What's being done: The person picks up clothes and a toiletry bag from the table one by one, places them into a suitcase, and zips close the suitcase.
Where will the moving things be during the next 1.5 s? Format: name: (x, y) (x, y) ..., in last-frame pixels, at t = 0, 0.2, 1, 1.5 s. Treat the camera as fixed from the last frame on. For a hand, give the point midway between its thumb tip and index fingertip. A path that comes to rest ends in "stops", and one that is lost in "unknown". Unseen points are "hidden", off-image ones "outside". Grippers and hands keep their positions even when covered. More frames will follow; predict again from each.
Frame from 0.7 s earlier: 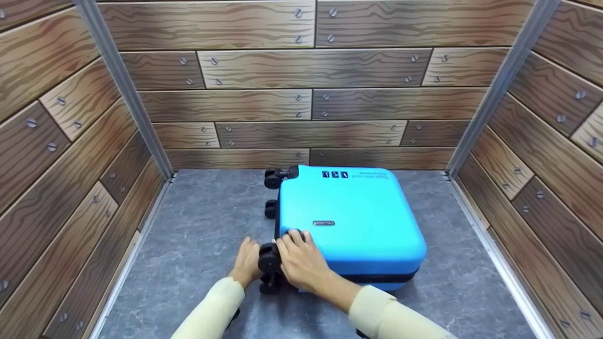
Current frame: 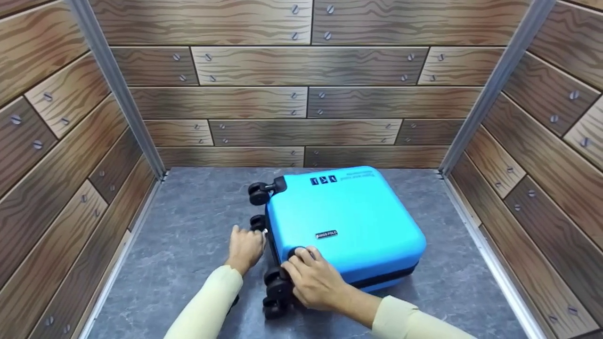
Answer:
blue hard-shell suitcase: (342, 229) (339, 227) (319, 207) hidden
right hand: (300, 275) (316, 280) (358, 244) unknown

